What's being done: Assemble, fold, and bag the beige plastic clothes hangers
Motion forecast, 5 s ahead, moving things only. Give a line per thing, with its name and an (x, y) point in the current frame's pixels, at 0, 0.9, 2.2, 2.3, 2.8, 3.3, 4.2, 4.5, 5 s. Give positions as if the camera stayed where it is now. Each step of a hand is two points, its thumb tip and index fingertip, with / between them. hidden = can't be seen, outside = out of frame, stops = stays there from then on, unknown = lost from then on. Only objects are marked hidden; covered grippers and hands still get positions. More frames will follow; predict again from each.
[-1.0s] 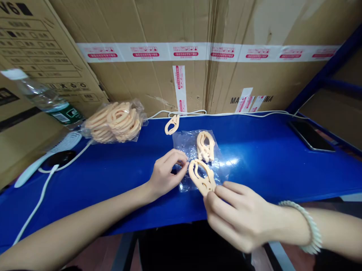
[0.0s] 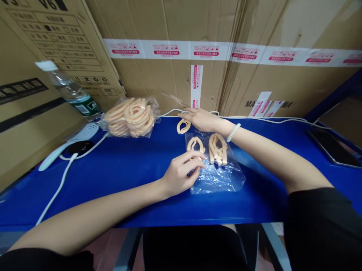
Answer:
clear plastic bag of hangers: (214, 162) (210, 160) (212, 164) (212, 167) (212, 170) (207, 163) (212, 158) (213, 158) (212, 164)
beige folding hanger: (184, 125) (219, 186) (197, 159) (197, 165) (199, 168) (200, 164) (221, 163) (221, 163) (221, 168)
left hand: (199, 165)/(205, 169) (198, 160)/(196, 164) (192, 173)/(190, 176) (190, 178)/(189, 180) (190, 187)/(196, 187) (221, 209)/(219, 195) (202, 143)/(209, 139) (202, 145)/(206, 141) (198, 159)/(201, 149)
right hand: (193, 120)/(180, 118) (243, 218)/(227, 213) (244, 168)/(246, 173) (247, 170)/(251, 175) (241, 173)/(245, 175) (227, 148)/(229, 150) (204, 133)/(201, 136) (219, 137)/(216, 132) (212, 190)/(216, 152)

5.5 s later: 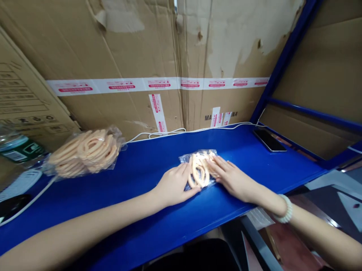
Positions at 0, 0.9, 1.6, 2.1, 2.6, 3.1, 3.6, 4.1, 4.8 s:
clear plastic bag of hangers: (200, 169) (232, 133) (227, 136) stops
clear plastic hanger bag: (85, 147) (85, 147) (85, 147) (84, 141) (85, 140) (90, 136) (110, 124) (177, 172) (187, 187)
bunch of beige folded hangers: (84, 147) (84, 147) (84, 147) (84, 141) (83, 140) (88, 136) (109, 126) (175, 166) (174, 178)
left hand: (201, 187)/(196, 164) (240, 139)/(228, 129) (139, 161)/(142, 146) (51, 137)/(50, 133) unknown
right hand: (217, 177)/(208, 160) (240, 134)/(234, 129) unknown

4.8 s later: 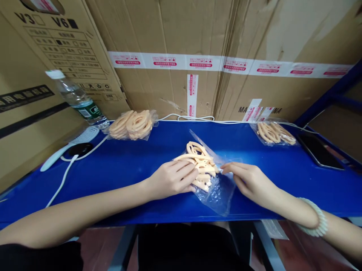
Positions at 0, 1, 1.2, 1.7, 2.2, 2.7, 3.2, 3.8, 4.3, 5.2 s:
clear plastic hanger bag: (210, 177) (214, 167) (212, 167) (212, 167) (213, 167) (211, 162) (216, 142) (188, 155) (190, 164) (142, 115)
bunch of beige folded hangers: (198, 165) (201, 165) (199, 166) (204, 169) (206, 170) (207, 167) (219, 129) (232, 102) (216, 122) (194, 128)
left hand: (199, 191)/(198, 172) (180, 165)/(182, 165) (179, 155)/(182, 152) (181, 163)/(187, 162) (181, 164)/(186, 165) (198, 132)/(196, 126) (191, 126)/(190, 121) (177, 127)/(176, 125) (177, 183)/(185, 157) (117, 118)/(129, 112)
right hand: (236, 175)/(223, 178) (198, 170)/(199, 160) (192, 168)/(199, 157) (199, 170)/(198, 156) (200, 164)/(199, 156) (205, 158)/(203, 154) (217, 117)/(220, 118) (233, 88)/(236, 85) (215, 113)/(220, 107) (191, 122)/(191, 120)

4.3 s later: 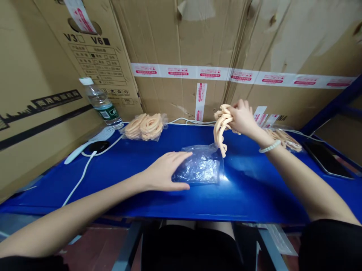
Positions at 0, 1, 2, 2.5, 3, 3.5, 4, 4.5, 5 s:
clear plastic hanger bag: (197, 165) (154, 119) (153, 114) stops
bunch of beige folded hangers: (222, 126) (201, 131) (206, 137) (204, 137) (206, 132) (205, 129) stops
beige folding hanger: hidden hidden (206, 146) (201, 146) (205, 143) (209, 141) (217, 143) (208, 161) (198, 152)
left hand: (186, 182)/(193, 158) (133, 120)/(143, 115) unknown
right hand: (221, 119)/(226, 114) (198, 126)/(198, 124) (220, 132)/(216, 131) (204, 149)/(202, 136) (200, 140)/(203, 126) (219, 147)/(220, 143) (225, 147)/(225, 143) (218, 156)/(217, 158) (225, 144)/(224, 147)

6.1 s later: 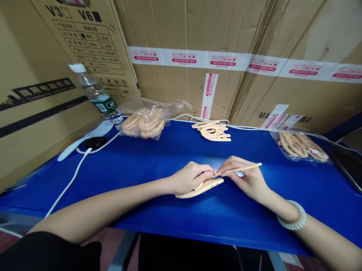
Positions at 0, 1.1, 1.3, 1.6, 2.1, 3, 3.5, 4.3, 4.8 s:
beige folding hanger: (203, 186) (197, 167) (199, 164) (200, 166) (204, 169) (203, 162) (200, 159) stops
curved beige hanger arm: hidden hidden hidden hidden hidden hidden (242, 164) (244, 148) (241, 153)
left hand: (213, 172)/(214, 181) (205, 151)/(210, 151) (195, 142)/(207, 145) (201, 149)/(208, 146) (211, 161)/(213, 150) (205, 154)/(206, 164) (206, 153)/(201, 165) (206, 151)/(202, 155) (204, 161)/(202, 153)
right hand: (225, 171)/(220, 175) (247, 151)/(244, 143) (246, 153)/(245, 143) (247, 152)/(245, 147) (215, 182)/(211, 184) (220, 170)/(221, 173) (225, 172)/(221, 176) (245, 158)/(238, 163) (254, 156)/(248, 160)

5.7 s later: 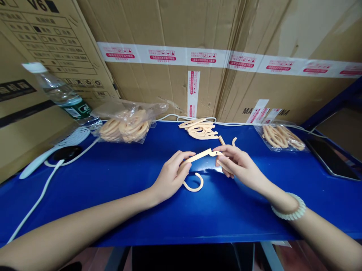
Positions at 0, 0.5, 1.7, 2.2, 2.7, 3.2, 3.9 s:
beige folding hanger: (193, 163) (194, 174) (188, 163) (192, 167) (186, 164) (181, 168) (180, 156)
small beige hanger clip: hidden (221, 189) (232, 145) stops
beige hanger hook: hidden hidden (196, 160) (206, 159) (209, 161) (210, 165) (210, 150)
left hand: (191, 163)/(196, 156) (194, 172)/(194, 171) (188, 153)/(186, 151) (187, 156)/(182, 143) (198, 181)/(200, 177) (199, 183)/(195, 185) (193, 173)/(197, 175)
right hand: (217, 156)/(214, 153) (203, 171)/(204, 182) (239, 150)/(224, 147) (203, 185)/(202, 177) (201, 187)/(202, 180) (200, 193)/(201, 185) (210, 165)/(207, 164)

